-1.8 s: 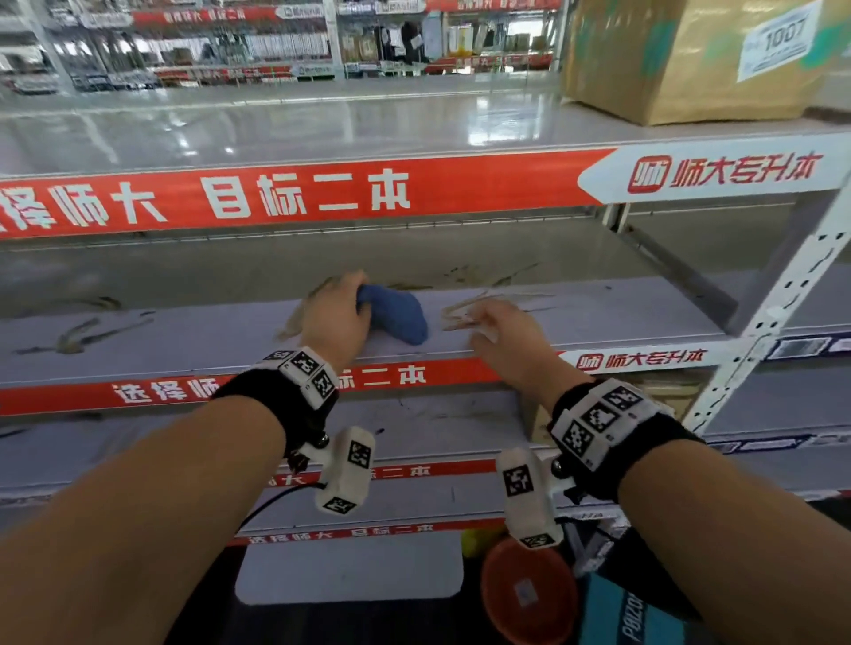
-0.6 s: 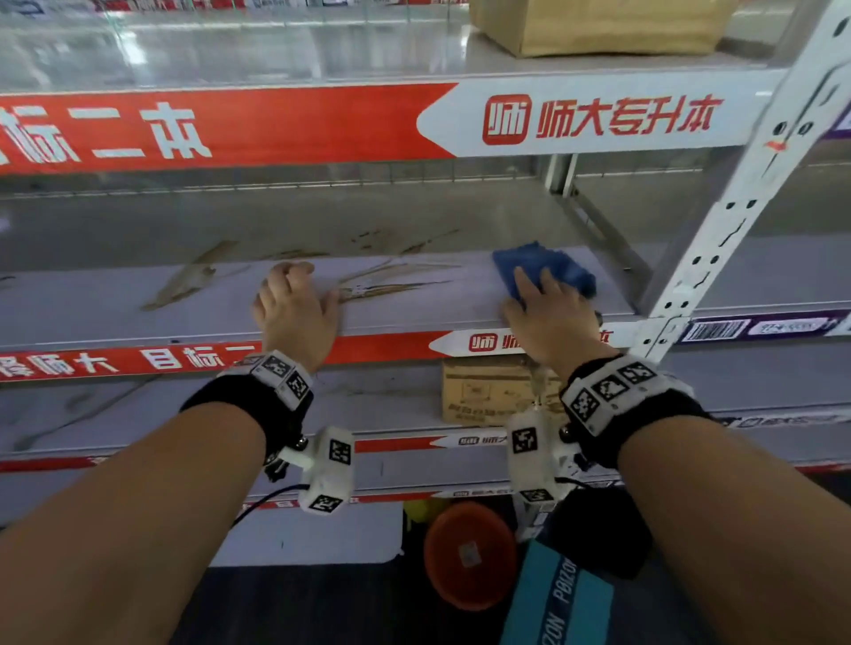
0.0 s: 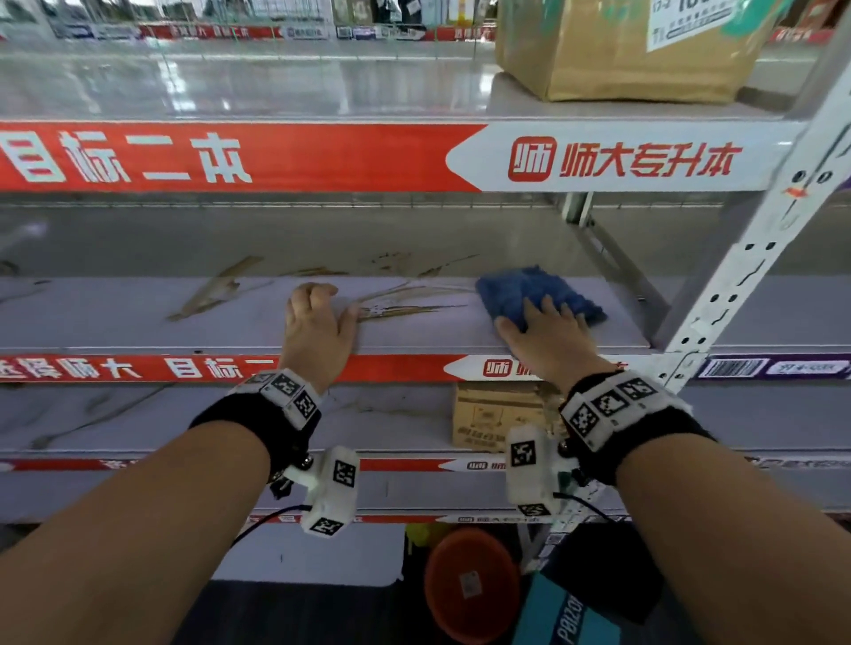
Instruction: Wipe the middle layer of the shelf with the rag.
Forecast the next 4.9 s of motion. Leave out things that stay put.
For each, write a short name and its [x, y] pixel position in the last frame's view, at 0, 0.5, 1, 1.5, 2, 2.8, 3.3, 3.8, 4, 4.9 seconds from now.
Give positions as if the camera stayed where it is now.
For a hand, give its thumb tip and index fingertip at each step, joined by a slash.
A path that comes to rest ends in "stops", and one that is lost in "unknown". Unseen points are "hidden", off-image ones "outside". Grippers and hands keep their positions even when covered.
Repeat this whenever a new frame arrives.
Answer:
blue rag: [535, 298] [497, 316] [410, 317] [420, 318] [455, 300] [535, 329] [406, 322] [469, 322] [353, 320] [402, 324]
left hand: [353, 307]/[332, 293] [463, 315]/[463, 311] [386, 287]/[386, 292] [363, 276]/[359, 280] [394, 279]/[387, 272] [374, 310]/[381, 310] [273, 326]/[277, 324] [291, 323]/[281, 337] [280, 321]/[275, 344] [288, 318]/[275, 341]
right hand: [504, 321]/[524, 301] [531, 317]/[568, 317] [446, 307]/[437, 295] [467, 317]/[483, 295] [522, 284]/[508, 285] [511, 341]/[512, 329] [369, 337]/[383, 312] [437, 326]/[449, 312] [322, 331]/[330, 314] [342, 349]/[375, 315]

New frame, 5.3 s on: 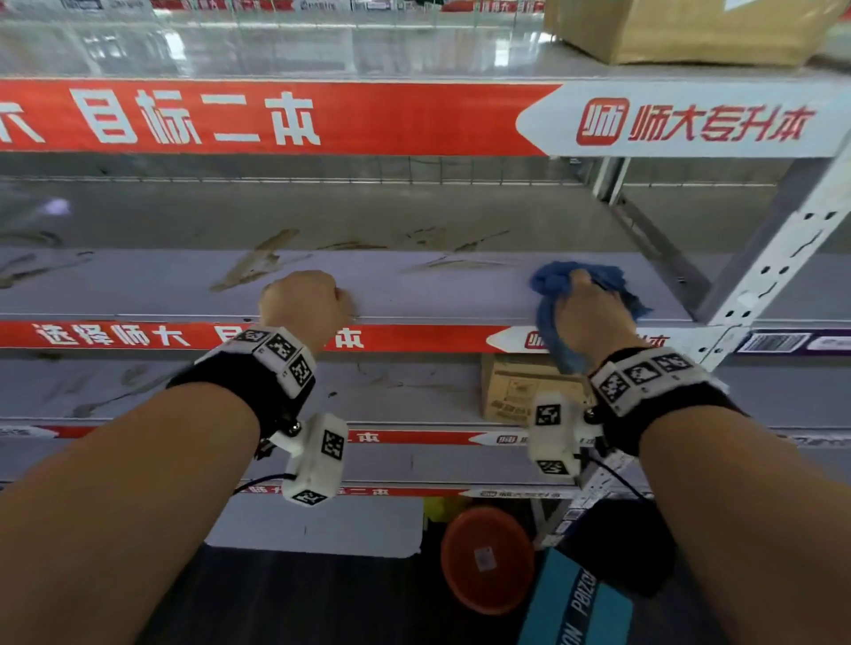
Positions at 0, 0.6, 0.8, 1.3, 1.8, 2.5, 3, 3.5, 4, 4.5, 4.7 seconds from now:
blue rag: [580, 298] [427, 286] [534, 280] [449, 258] [563, 259] [420, 262] [500, 250] [529, 253] [507, 246] [460, 264] [542, 280]
left hand: [336, 285]/[321, 306] [337, 275]/[327, 282] [325, 284]/[315, 294] [344, 280]/[324, 289] [344, 277]/[320, 293] [348, 254]/[333, 277] [318, 269]/[303, 291] [354, 274]/[333, 293] [353, 262]/[330, 289] [342, 252]/[332, 272] [352, 263]/[347, 280]
right hand: [564, 296]/[572, 286] [400, 296]/[398, 301] [498, 286]/[508, 269] [420, 272]/[429, 257] [522, 260]/[552, 245] [408, 290]/[402, 278] [448, 263]/[467, 242] [489, 275]/[503, 257] [451, 256]/[472, 241] [466, 249]/[458, 236] [502, 285]/[527, 270]

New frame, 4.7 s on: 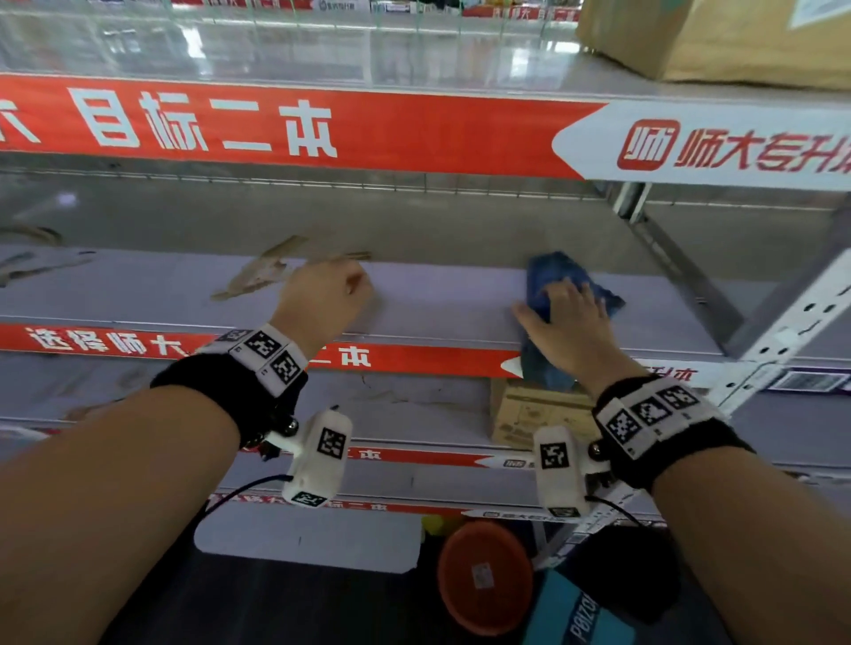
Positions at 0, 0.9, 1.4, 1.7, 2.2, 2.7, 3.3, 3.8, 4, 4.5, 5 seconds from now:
blue rag: [561, 301] [552, 297] [357, 293] [468, 281] [307, 262] [408, 279] [264, 272] [368, 279] [356, 270] [338, 274] [289, 242]
left hand: [362, 276]/[356, 294] [347, 289]/[345, 301] [280, 281]/[273, 303] [243, 268]/[228, 292] [169, 268]/[164, 288] [218, 269]/[202, 289] [132, 255]/[147, 270] [106, 269]/[123, 278] [115, 269]/[122, 273] [114, 265]/[120, 273] [124, 271]/[125, 276]
right hand: [519, 304]/[544, 288] [518, 316]/[527, 300] [347, 323]/[352, 312] [436, 294]/[463, 273] [301, 278]/[309, 288] [363, 287]/[413, 269] [244, 293]/[260, 277] [332, 287]/[366, 269] [321, 272]/[354, 267] [309, 277]/[341, 265] [262, 257]/[282, 245]

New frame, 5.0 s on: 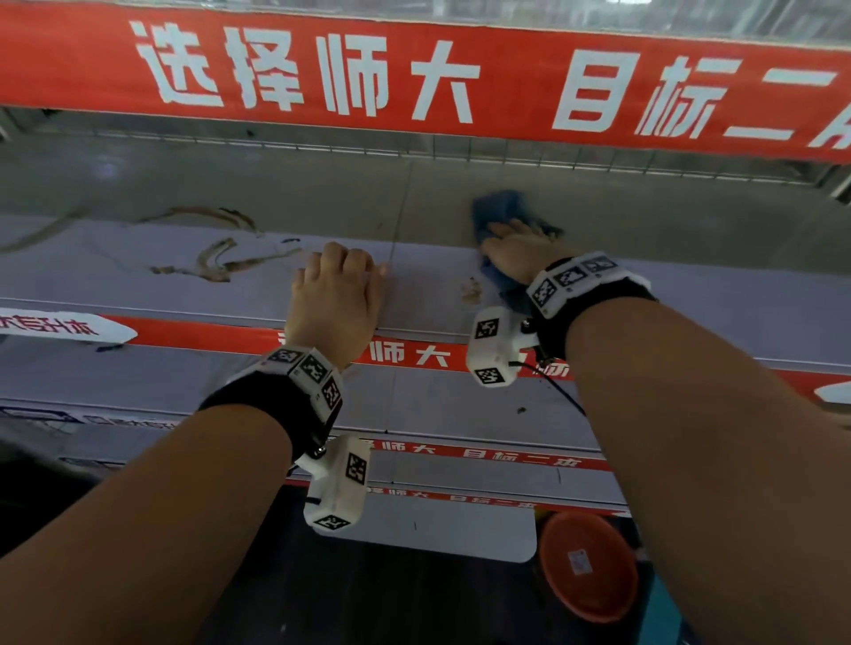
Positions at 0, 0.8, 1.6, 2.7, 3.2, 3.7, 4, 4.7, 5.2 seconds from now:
blue rag: [508, 231] [476, 267] [510, 296] hidden [392, 200] [383, 264] [548, 282] [386, 306] [492, 298]
left hand: [378, 269]/[359, 272] [378, 268]/[361, 273] [392, 273]/[366, 270] [386, 185]/[379, 189] [322, 181]/[321, 183] [294, 219]/[302, 239] [332, 269]/[331, 286] [305, 276]/[309, 286] [366, 287]/[373, 288]
right hand: [483, 249]/[488, 234] [452, 290]/[460, 255] [500, 322]/[494, 317] unknown

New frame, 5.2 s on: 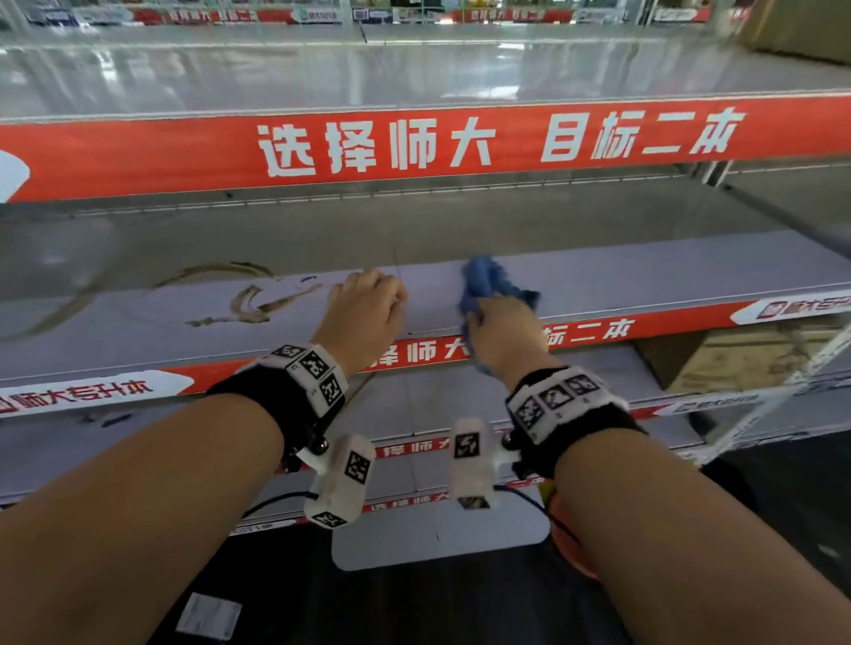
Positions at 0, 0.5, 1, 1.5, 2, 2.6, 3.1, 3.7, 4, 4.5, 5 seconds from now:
blue rag: [492, 293] [592, 272] [453, 284] [395, 310] [300, 315] [293, 307] [288, 335] [292, 358] [338, 331] [325, 307] [410, 289]
left hand: [398, 300]/[399, 301] [439, 284]/[430, 288] [312, 312]/[311, 314] [206, 321]/[200, 308] [141, 332]/[139, 314] [146, 335]/[142, 309] [221, 300]/[226, 290] [268, 311]/[269, 313] [252, 294]/[254, 294] [202, 290]/[210, 294] [184, 284]/[191, 293]
right hand: [472, 310]/[481, 319] [562, 282]/[568, 272] [424, 317]/[424, 309] [378, 314]/[404, 298] [263, 333]/[299, 322] [277, 333]/[293, 338] [251, 310]/[290, 295] [273, 356]/[304, 322] [349, 292]/[360, 307] [283, 327]/[315, 320] [374, 300]/[400, 277]

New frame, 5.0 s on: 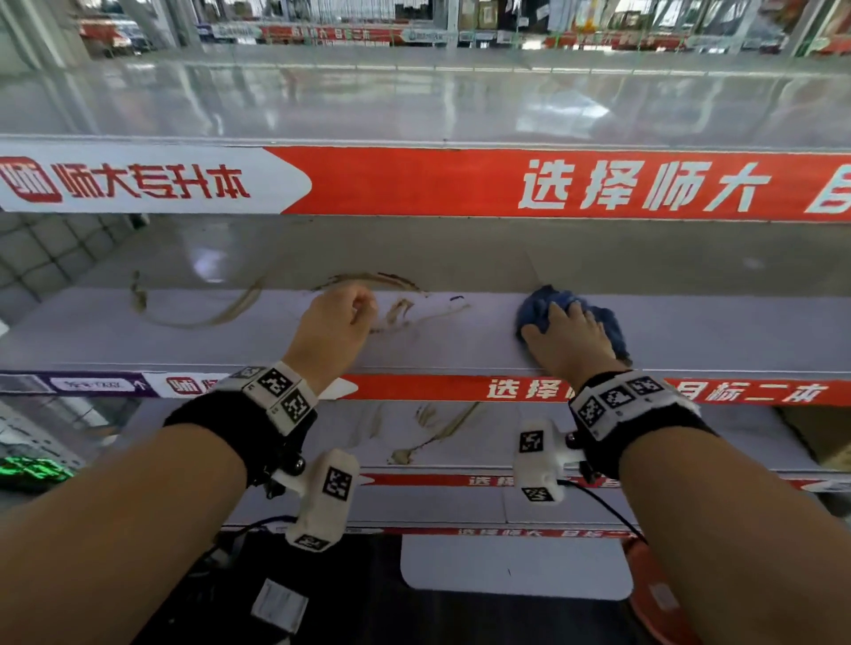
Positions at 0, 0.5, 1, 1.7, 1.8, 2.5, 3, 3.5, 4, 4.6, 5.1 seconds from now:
blue rag: [566, 321] [416, 322] [505, 320] [399, 325] [435, 327] [429, 327] [405, 309] [431, 304] [317, 302] [404, 296] [395, 310]
left hand: [374, 295]/[371, 304] [336, 280]/[338, 285] [318, 294]/[319, 297] [255, 303]/[248, 287] [256, 304]/[250, 287] [246, 304]/[247, 289] [249, 309]/[251, 290] [247, 309]/[250, 288] [246, 307]/[250, 285] [216, 299]/[210, 280] [233, 304]/[226, 292]
right hand: [530, 328]/[552, 306] [377, 340]/[400, 303] [461, 324]/[496, 298] [358, 337]/[392, 302] [394, 334]/[430, 305] [402, 340]/[418, 325] [366, 315]/[390, 337] [398, 318]/[414, 299] [295, 319]/[303, 311] [362, 307]/[388, 286] [358, 323]/[377, 291]

